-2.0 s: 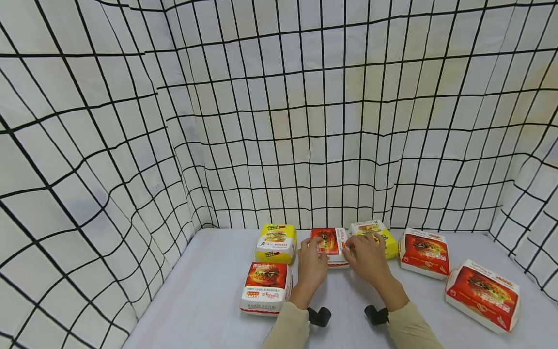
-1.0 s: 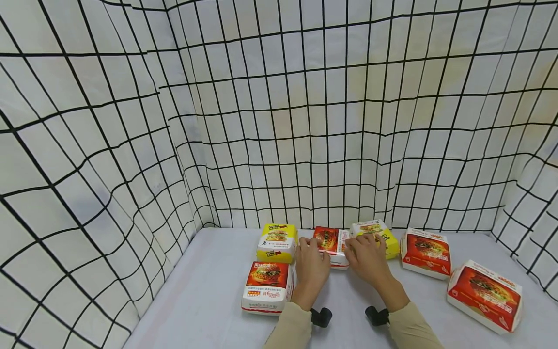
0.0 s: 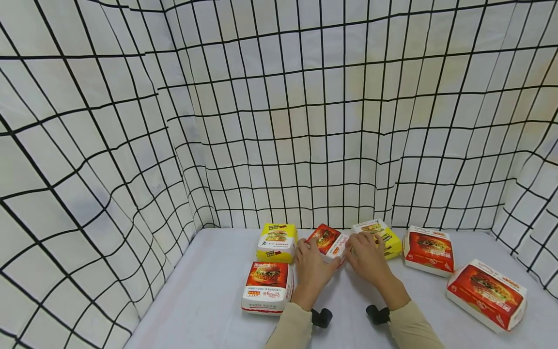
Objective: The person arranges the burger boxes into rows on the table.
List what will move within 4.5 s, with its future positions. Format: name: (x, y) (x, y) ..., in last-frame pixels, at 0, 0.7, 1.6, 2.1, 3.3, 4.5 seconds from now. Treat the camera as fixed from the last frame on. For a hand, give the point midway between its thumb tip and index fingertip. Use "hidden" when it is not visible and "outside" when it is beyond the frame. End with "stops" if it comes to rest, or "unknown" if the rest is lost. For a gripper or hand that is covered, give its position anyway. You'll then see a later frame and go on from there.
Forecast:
left hand: (316, 247) (315, 246) (312, 244) (311, 243) (311, 243) (340, 235)
right hand: (334, 249) (336, 245) (336, 247) (335, 249) (335, 250) (397, 218)

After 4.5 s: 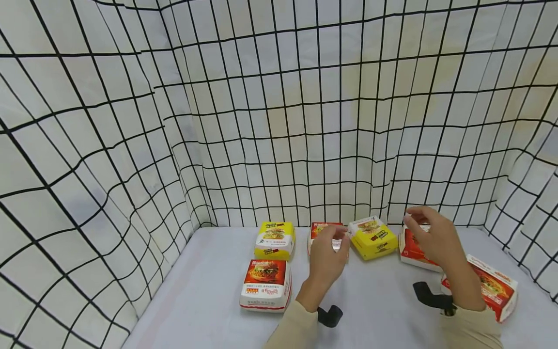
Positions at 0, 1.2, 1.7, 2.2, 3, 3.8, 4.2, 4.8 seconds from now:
red and white burger box: (484, 288) (480, 289) (480, 293) (463, 302) (388, 288) (366, 288) stops
left hand: (337, 233) (435, 284) (439, 289) (419, 295) (358, 281) (338, 285) stops
right hand: (393, 215) (481, 268) unknown

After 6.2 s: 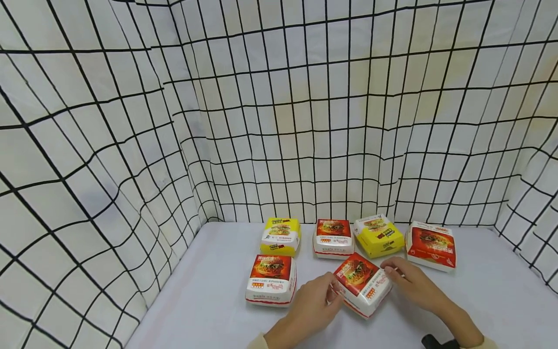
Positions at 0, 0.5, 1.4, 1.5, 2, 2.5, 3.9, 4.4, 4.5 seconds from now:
red and white burger box: (361, 284) (358, 287) (344, 285) (343, 285) (338, 283) (336, 282) stops
left hand: (330, 291) (327, 287) (321, 278) (322, 278) (321, 277) (318, 276) (319, 277) (322, 275) (325, 274)
right hand: (370, 267) (366, 275) (349, 277) (349, 277) (344, 277) (341, 278) (351, 273) (360, 268) (367, 264)

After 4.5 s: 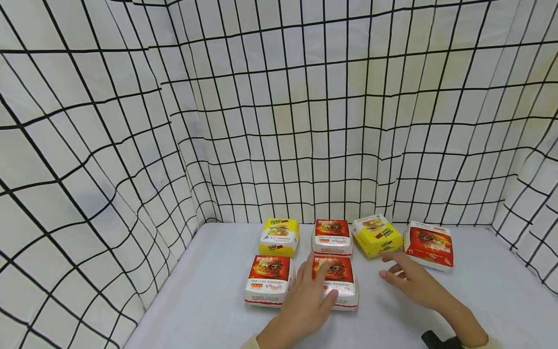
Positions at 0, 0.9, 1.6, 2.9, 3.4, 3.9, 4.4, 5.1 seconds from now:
red and white burger box: (429, 245) (429, 245) (429, 245) (431, 244) (433, 260) (433, 260) (431, 269) (428, 275)
left hand: (324, 274) (406, 253) (408, 257) (415, 260) (409, 272) (407, 259) (402, 263) (399, 270)
right hand: (366, 264) (446, 244) (443, 250) (438, 251) (444, 270) (440, 249) (434, 254) (430, 258)

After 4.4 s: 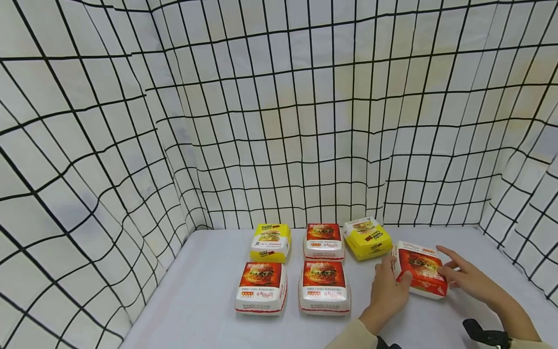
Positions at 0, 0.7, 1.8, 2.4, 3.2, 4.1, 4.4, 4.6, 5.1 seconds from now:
red and white burger box: (421, 269) (418, 276) (419, 278) (416, 280) (416, 281) (410, 280) stops
left hand: (393, 265) (390, 272) (390, 276) (389, 273) (393, 273) (386, 265) (382, 264) (381, 263) (386, 265)
right hand: (424, 255) (420, 259) (421, 264) (422, 267) (417, 260) (415, 266) (416, 267) (416, 268) (415, 262)

